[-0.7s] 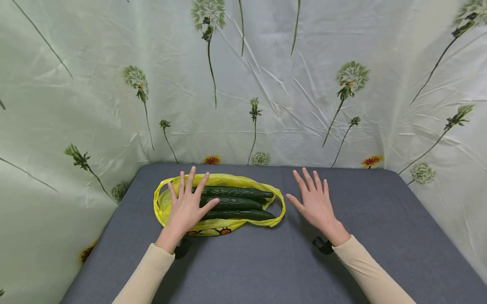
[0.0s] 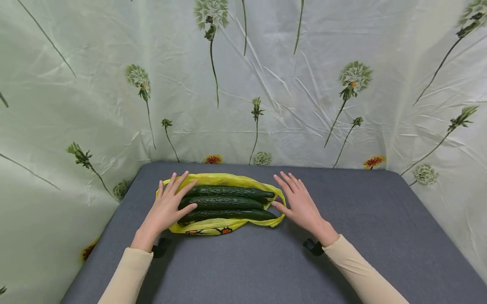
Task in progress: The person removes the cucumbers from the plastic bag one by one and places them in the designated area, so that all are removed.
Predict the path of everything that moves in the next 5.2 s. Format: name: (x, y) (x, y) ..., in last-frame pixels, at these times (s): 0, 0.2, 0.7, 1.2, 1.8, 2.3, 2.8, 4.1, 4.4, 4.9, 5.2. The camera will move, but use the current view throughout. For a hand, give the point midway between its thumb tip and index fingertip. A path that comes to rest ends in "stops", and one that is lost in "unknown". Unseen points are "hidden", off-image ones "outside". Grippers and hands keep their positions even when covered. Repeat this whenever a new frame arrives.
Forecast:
left hand: (194, 195) (191, 198) (187, 198) (179, 198) (177, 199) (177, 200) stops
right hand: (272, 190) (264, 193) (248, 199) (231, 205) (218, 208) (210, 207) (208, 205) (207, 205) (208, 205) (213, 201) (218, 200)

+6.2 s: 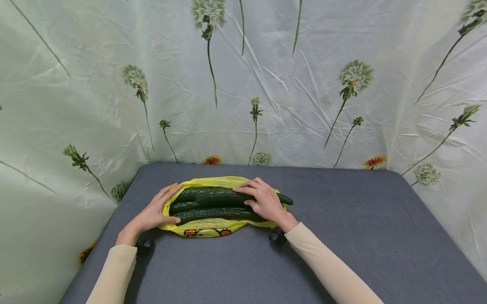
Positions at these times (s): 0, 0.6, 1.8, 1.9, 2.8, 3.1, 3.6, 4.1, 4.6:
short dark green cucumber: (245, 196) (257, 191) (285, 185) (287, 184) (298, 182) (303, 182) (307, 181) (309, 180) (312, 180)
right hand: (235, 196) (248, 192) (276, 186) (278, 185) (290, 183) (294, 182) (298, 181) (300, 180) (303, 180)

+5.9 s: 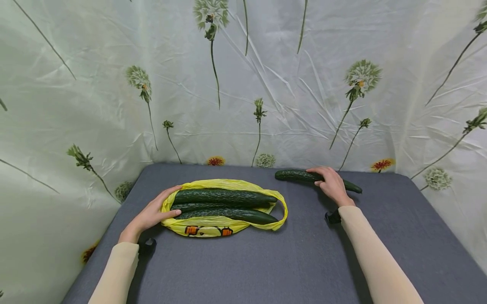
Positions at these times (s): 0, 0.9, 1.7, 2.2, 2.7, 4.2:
right hand: (310, 177) (311, 173) (312, 172) (311, 172) (310, 171) (283, 178)

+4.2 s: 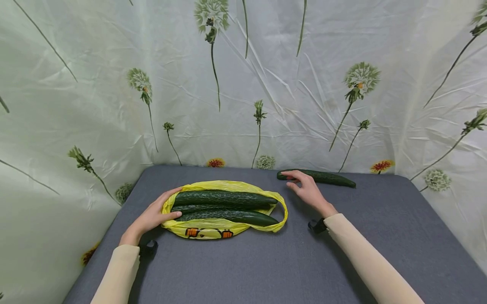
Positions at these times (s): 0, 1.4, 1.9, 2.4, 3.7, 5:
right hand: (283, 180) (253, 187) (239, 192) (228, 197) (224, 200) (223, 203)

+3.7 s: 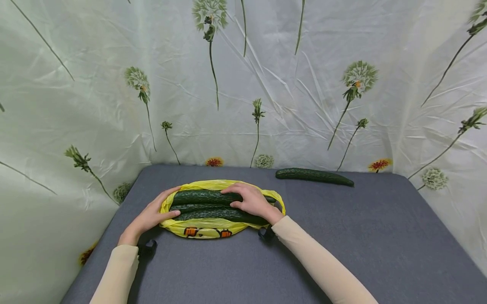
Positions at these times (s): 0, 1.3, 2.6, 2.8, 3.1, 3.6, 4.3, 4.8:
long dark green cucumber: (222, 198) (222, 199) (228, 199) (230, 199) (234, 198) (240, 196) (245, 194) (248, 193)
right hand: (222, 199) (221, 202) (228, 200) (232, 200) (237, 199) (244, 198) (250, 196) (254, 195)

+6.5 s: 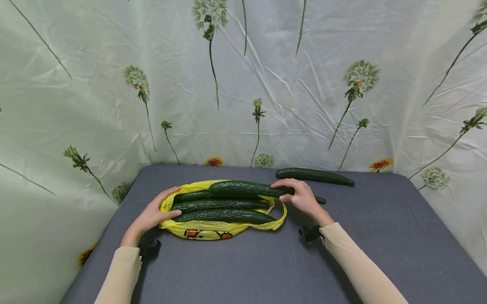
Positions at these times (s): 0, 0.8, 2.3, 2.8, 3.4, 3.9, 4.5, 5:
long dark green cucumber: (268, 190) (279, 189) (299, 188) (307, 189) (315, 190) (321, 190) (327, 190) (330, 190)
right hand: (273, 193) (284, 192) (303, 192) (310, 192) (317, 193) (322, 193) (327, 192) (331, 191)

